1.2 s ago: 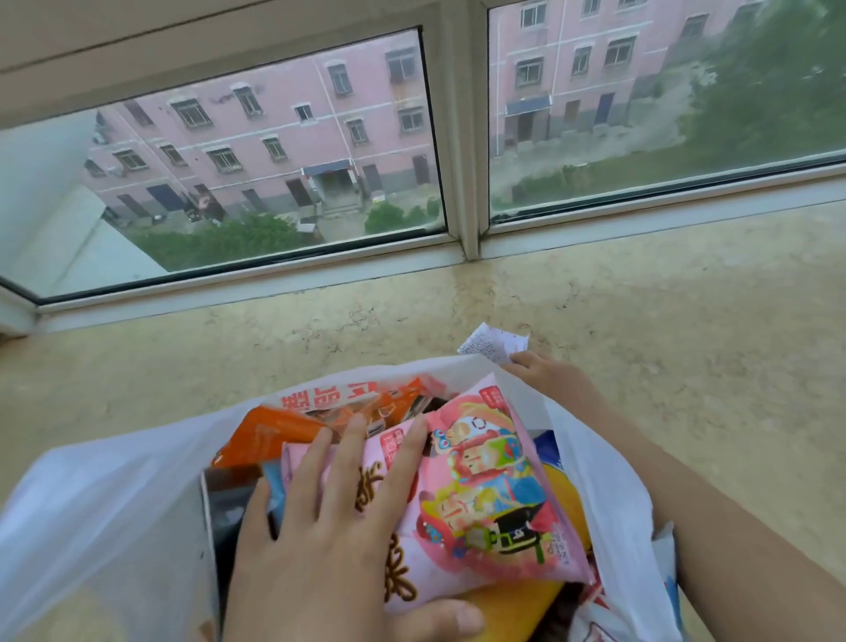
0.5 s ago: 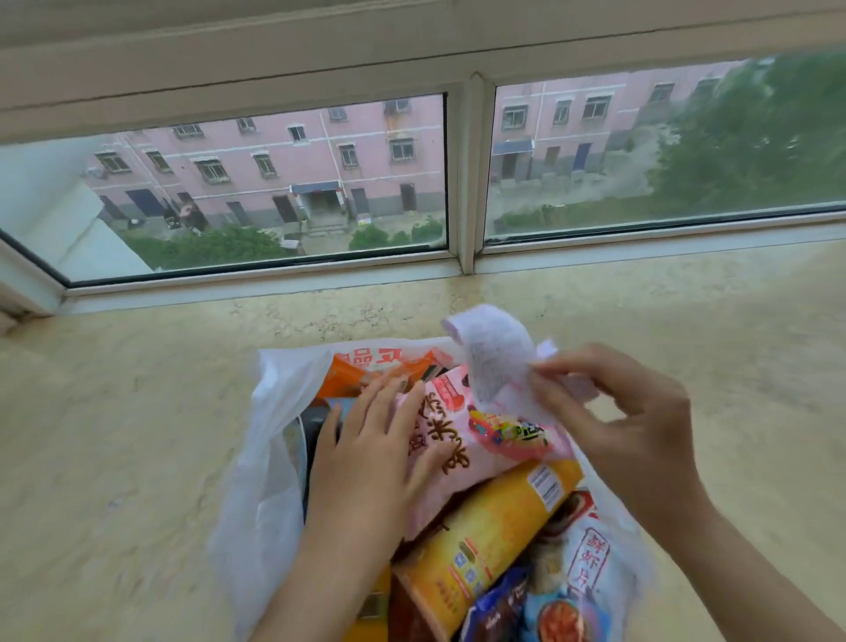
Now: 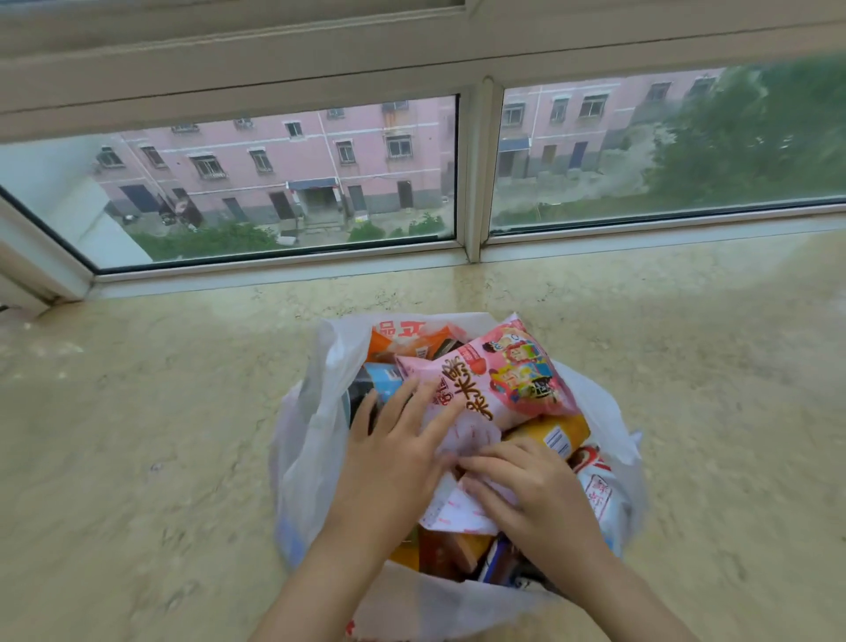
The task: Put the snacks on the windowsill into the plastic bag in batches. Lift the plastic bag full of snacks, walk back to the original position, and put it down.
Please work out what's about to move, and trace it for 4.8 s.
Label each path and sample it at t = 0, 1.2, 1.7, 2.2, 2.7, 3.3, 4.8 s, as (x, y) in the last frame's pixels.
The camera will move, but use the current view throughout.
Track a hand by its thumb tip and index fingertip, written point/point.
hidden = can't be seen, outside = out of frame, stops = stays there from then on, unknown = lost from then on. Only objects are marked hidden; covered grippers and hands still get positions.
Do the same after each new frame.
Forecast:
white plastic bag of snacks: (456, 477) (434, 484) (413, 511) (257, 499) (167, 591) outside outside
white paper receipt: (463, 483) (383, 572) (383, 572) (383, 572) (383, 572) (383, 572) hidden
left hand: (451, 459)/(452, 404) (341, 382)/(325, 359) (241, 304)/(242, 268) outside outside (71, 434)/(63, 416) (93, 496)/(132, 421)
right hand: (468, 479)/(461, 468) (575, 437)/(603, 397) (608, 324)/(636, 237) (581, 253)/(629, 105) (509, 273)/(581, 40) (383, 462)/(497, 198) (269, 491)/(280, 381)

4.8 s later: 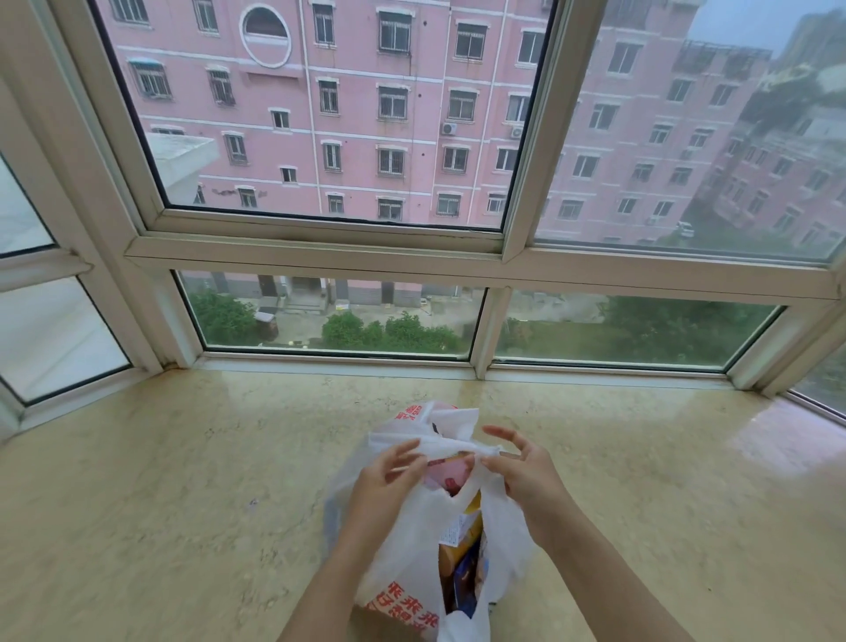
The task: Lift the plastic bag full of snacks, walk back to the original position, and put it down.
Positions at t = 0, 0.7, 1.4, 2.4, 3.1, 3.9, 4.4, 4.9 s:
white plastic bag of snacks: (430, 529) outside hidden hidden hidden hidden hidden hidden
left hand: (428, 459)/(424, 440) outside unknown
right hand: (479, 463)/(480, 431) (418, 623)/(423, 556) unknown

